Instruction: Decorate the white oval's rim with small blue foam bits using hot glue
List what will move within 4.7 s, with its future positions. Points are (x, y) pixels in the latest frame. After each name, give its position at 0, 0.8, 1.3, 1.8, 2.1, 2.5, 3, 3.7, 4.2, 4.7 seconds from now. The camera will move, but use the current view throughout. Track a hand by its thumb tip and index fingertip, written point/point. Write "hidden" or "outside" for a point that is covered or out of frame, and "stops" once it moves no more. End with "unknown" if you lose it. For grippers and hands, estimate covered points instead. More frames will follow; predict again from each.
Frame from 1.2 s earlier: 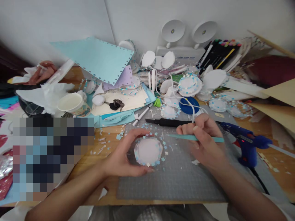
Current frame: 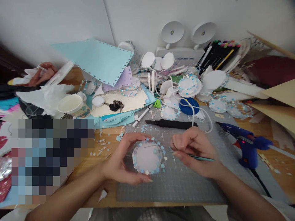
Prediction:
white oval with blue-decorated rim: (147, 158) (147, 157) (147, 158) (148, 161) (149, 162) (151, 167) (152, 173) (151, 166) stops
teal tweezers: (196, 157) (190, 149) (192, 153) (185, 158) (190, 153) (201, 135) (213, 129) (184, 155) (177, 158) (176, 157)
left hand: (148, 186)/(145, 141) (148, 184)/(144, 139) (147, 187)/(142, 138) (147, 199)/(144, 142) (147, 194)/(145, 142) (147, 197)/(150, 147) (151, 197)/(166, 164) (154, 185)/(158, 144) (149, 158)/(150, 152) (148, 160)/(149, 157)
right hand: (175, 154)/(183, 148) (182, 141)/(189, 142) (180, 148)/(187, 145) (174, 157)/(182, 153) (178, 147)/(185, 147) (197, 127)/(208, 128) (210, 119)/(224, 121) (180, 149)/(186, 150) (168, 154)/(174, 151) (169, 153)/(174, 149)

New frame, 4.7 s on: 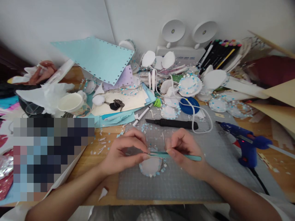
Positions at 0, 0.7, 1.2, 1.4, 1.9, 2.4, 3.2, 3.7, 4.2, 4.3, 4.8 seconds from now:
teal tweezers: (176, 156) (179, 155) (179, 157) (179, 157) (182, 153) (193, 140) (124, 154) (125, 160) (128, 162) (128, 162) (132, 163)
blue hot glue gun: (246, 141) (246, 141) (246, 141) (246, 141) (246, 141) (246, 141) (246, 141) (247, 141) (262, 134) (222, 128) (184, 130)
left hand: (148, 158)/(149, 155) (150, 158)/(148, 157) (151, 160)/(150, 159) (151, 159)/(150, 158) (150, 158)/(150, 157) (149, 153)/(152, 154) (124, 136)/(127, 144) (137, 146)/(132, 152) (142, 149)/(136, 154) (142, 149)/(136, 153) (143, 153)/(138, 158)
right hand: (169, 152)/(174, 148) (173, 152)/(179, 149) (173, 152)/(179, 150) (174, 152)/(179, 150) (176, 145)/(183, 145) (187, 130)/(197, 132) (182, 179)/(187, 177) (234, 149)/(239, 146) (223, 136)/(237, 145) (200, 135)/(210, 144) (178, 137)/(186, 147)

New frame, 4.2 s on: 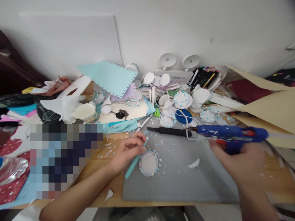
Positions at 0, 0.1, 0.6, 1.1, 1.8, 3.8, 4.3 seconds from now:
blue hot glue gun: (230, 135) (204, 130) (181, 135) (180, 136) (180, 137) (235, 148) (235, 148)
left hand: (146, 149)/(142, 154) (146, 150)/(142, 154) (147, 154)/(143, 158) (148, 154)/(143, 158) (147, 155)/(143, 159) (141, 145)/(139, 151) (138, 142)/(136, 144)
right hand: (210, 140)/(221, 147) (192, 138)/(200, 146) (176, 141)/(182, 150) (175, 141)/(182, 151) (175, 140)/(184, 152) (209, 173)/(206, 167) (139, 153)/(135, 152)

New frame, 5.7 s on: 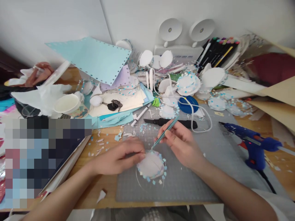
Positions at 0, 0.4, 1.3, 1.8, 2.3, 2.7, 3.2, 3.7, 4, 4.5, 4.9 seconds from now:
white oval with blue-decorated rim: (151, 166) (151, 164) (149, 167) (148, 168) (151, 164) (145, 164) (143, 163) (143, 163) (145, 160) (150, 169) (147, 167)
teal tweezers: (165, 133) (163, 134) (160, 136) (159, 137) (158, 135) (157, 136) (165, 127) (172, 120) (169, 128) (171, 127) (166, 131)
left hand: (145, 157)/(139, 165) (147, 158)/(141, 164) (147, 159)/(140, 165) (146, 159)/(141, 165) (145, 151)/(145, 162) (146, 153)/(143, 159) (146, 152)/(140, 159) (148, 154)/(141, 160) (144, 143)/(151, 151) (146, 156)/(156, 157) (142, 156)/(151, 157)
right hand: (165, 131)/(164, 131) (159, 135)/(160, 136) (156, 138)/(157, 138) (155, 139)/(155, 138) (157, 133)/(157, 133) (155, 134)/(155, 134) (164, 127)/(164, 128) (163, 128)/(165, 125) (163, 134)/(163, 133) (163, 131)/(164, 131) (161, 134)/(162, 135)

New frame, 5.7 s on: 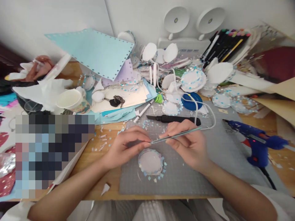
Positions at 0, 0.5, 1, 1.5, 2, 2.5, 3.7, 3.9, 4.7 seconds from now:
teal tweezers: (177, 134) (179, 128) (175, 133) (174, 133) (173, 132) (173, 133) (145, 163) (137, 159) (130, 158)
left hand: (149, 145)/(153, 145) (147, 143)/(153, 142) (148, 142)/(150, 144) (149, 144)/(152, 145) (147, 141)/(148, 143) (145, 140)/(147, 142) (141, 141)/(137, 154) (138, 138)/(135, 150) (139, 141)/(134, 153)
right hand: (167, 139)/(171, 138) (171, 132)/(177, 129) (167, 137)/(173, 134) (165, 136)/(170, 135) (166, 135)/(172, 133) (166, 136)/(172, 134) (141, 156)/(140, 165) (167, 167)/(151, 168) unknown

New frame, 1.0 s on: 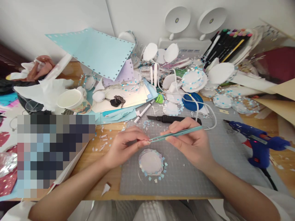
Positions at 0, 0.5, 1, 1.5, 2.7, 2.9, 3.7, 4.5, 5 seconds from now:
teal tweezers: (176, 134) (175, 134) (174, 133) (174, 133) (146, 163) (138, 159) (131, 159) (132, 167) (134, 169)
blue hot glue gun: (259, 141) (259, 141) (259, 141) (259, 141) (259, 141) (259, 141) hidden (188, 129) (186, 132)
left hand: (149, 143)/(151, 144) (150, 144)/(153, 145) (148, 142)/(149, 143) (146, 140)/(148, 142) (142, 141)/(138, 154) (139, 138)/(136, 150) (140, 142)/(134, 153) (145, 154)/(131, 163) (145, 158)/(129, 164)
right hand: (168, 137)/(174, 135) (166, 136)/(171, 136) (167, 135)/(173, 133) (167, 136)/(173, 134) (142, 156)/(141, 165) (168, 167)/(152, 168) unknown

